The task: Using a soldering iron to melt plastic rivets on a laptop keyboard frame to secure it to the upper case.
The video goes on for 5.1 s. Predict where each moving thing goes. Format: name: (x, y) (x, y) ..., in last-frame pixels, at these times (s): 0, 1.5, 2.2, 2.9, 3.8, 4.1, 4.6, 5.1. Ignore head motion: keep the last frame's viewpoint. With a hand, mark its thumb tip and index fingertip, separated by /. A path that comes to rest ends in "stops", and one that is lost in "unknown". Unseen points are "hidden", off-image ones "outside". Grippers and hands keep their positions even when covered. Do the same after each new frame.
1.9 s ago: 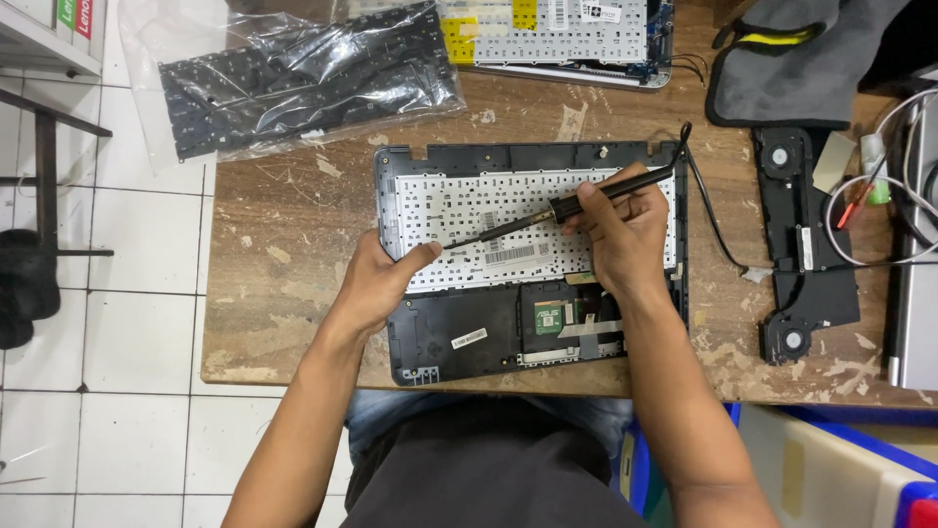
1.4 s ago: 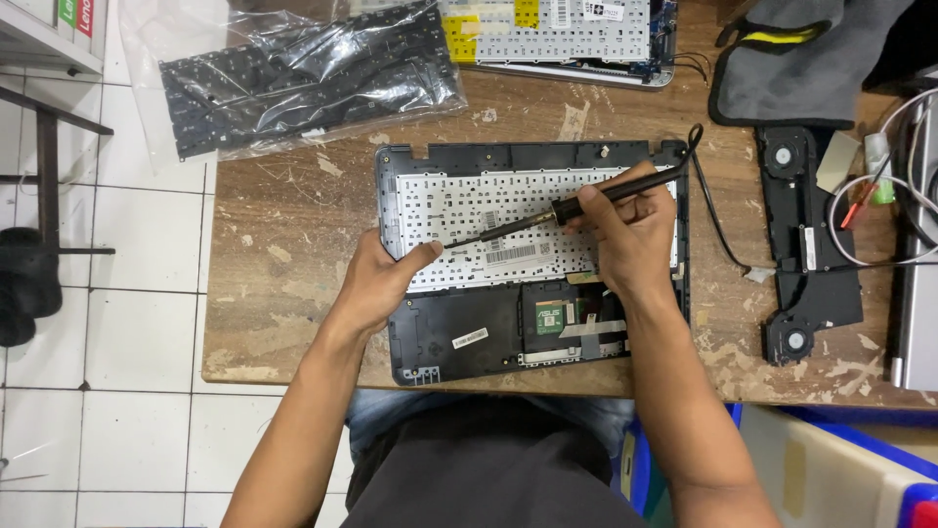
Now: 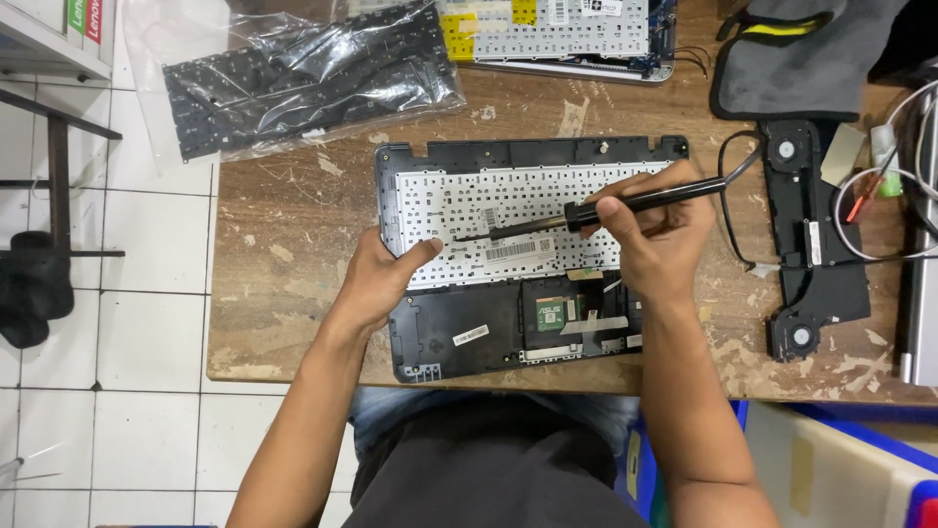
black soldering iron: (583, 214) (605, 196) (610, 195) (592, 198) (586, 206) (572, 203) (561, 194) (553, 191)
black laptop upper case with silver keyboard backplate: (533, 257) (537, 256) (541, 258) (547, 260) (553, 269) (554, 267) (550, 264) (546, 262)
left hand: (450, 236)/(444, 242) (457, 229)/(447, 243) (445, 233)/(438, 248) (409, 229)/(420, 225) (421, 242)/(426, 257) (418, 243)/(423, 256) (425, 236)/(429, 245) (422, 229)/(432, 240)
right hand: (600, 199)/(629, 193) (643, 175)/(652, 178) (648, 170)/(652, 173) (638, 183)/(624, 179) (616, 188)/(608, 185) (597, 184)/(594, 192) (584, 171)/(583, 187) (571, 169)/(571, 188)

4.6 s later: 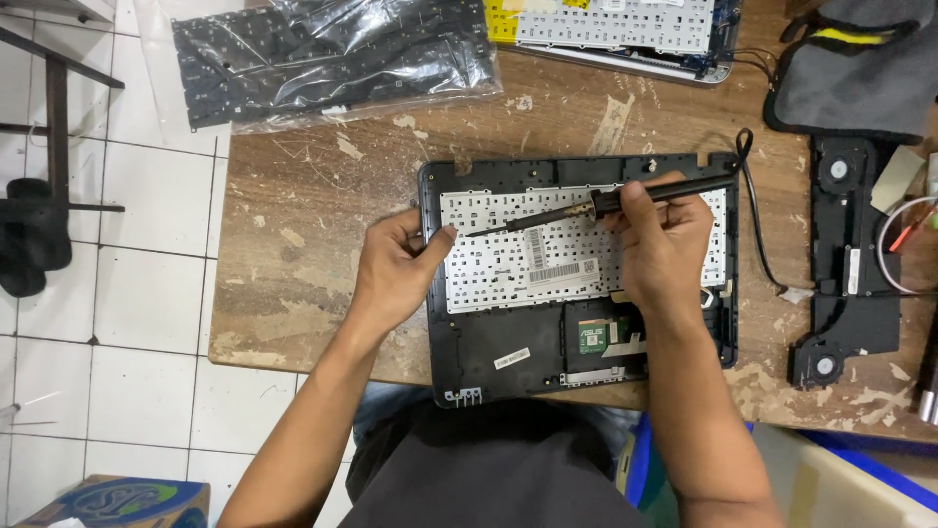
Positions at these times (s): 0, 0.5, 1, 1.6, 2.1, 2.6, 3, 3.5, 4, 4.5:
black soldering iron: (601, 204) (593, 200) (595, 193) (590, 197) (587, 196) (584, 196) (584, 195) (584, 196) (586, 199) (587, 215)
right hand: (630, 182)/(626, 199) (617, 179)/(613, 198) (623, 166)/(618, 183) (620, 169)/(612, 186) (618, 171)/(609, 188) (613, 170)/(606, 187) (614, 166)/(608, 185) (612, 168)/(608, 187) (608, 178)/(609, 191) (595, 202)/(613, 199)

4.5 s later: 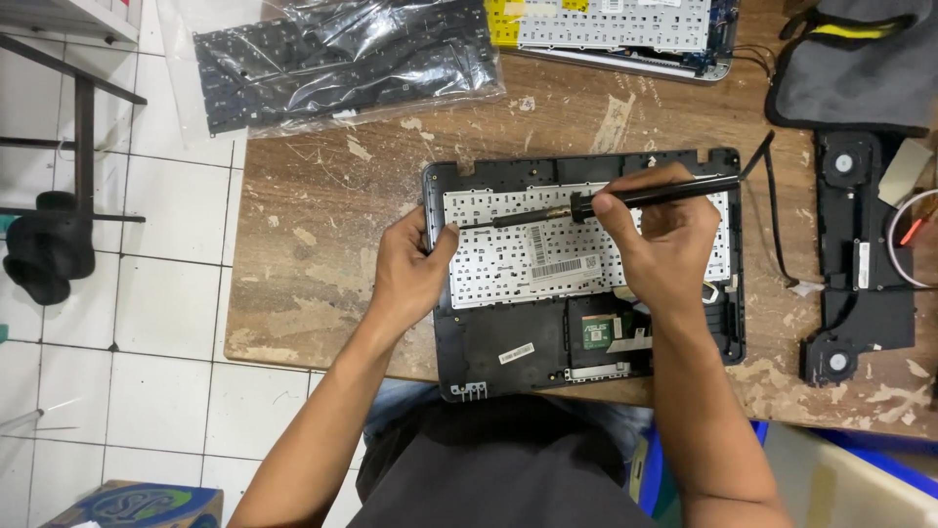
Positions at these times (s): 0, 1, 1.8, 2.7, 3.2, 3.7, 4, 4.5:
black soldering iron: (588, 207) (592, 215) (606, 216) (642, 204) stops
left hand: (450, 229)/(454, 246) (449, 234)/(451, 249) (447, 231)/(450, 247) (443, 230)/(448, 248) (438, 224)/(443, 241) (432, 216)/(444, 228) (434, 215)/(445, 227) (438, 234)/(433, 214)
right hand: (595, 194)/(613, 191) (599, 214)/(619, 202) (612, 215)/(634, 203) (676, 190)/(673, 186) stops

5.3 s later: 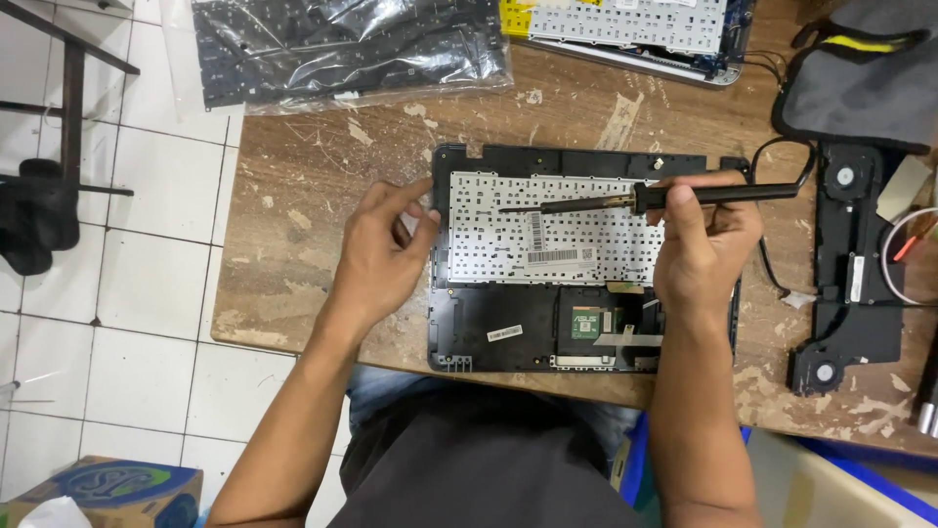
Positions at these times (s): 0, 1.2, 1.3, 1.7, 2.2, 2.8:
black soldering iron: (646, 198) (623, 200) (623, 201) (622, 203) (573, 213) (536, 188)
left hand: (423, 217)/(422, 187) (423, 198)/(421, 196) (427, 198)/(428, 196) (425, 211)/(427, 208) (392, 239)/(402, 231) (369, 242)/(376, 236)
right hand: (682, 186)/(680, 185) (654, 188)/(655, 186) (654, 189)/(654, 187) (651, 191)/(651, 190) (592, 201)/(593, 200) (554, 177)/(556, 171)

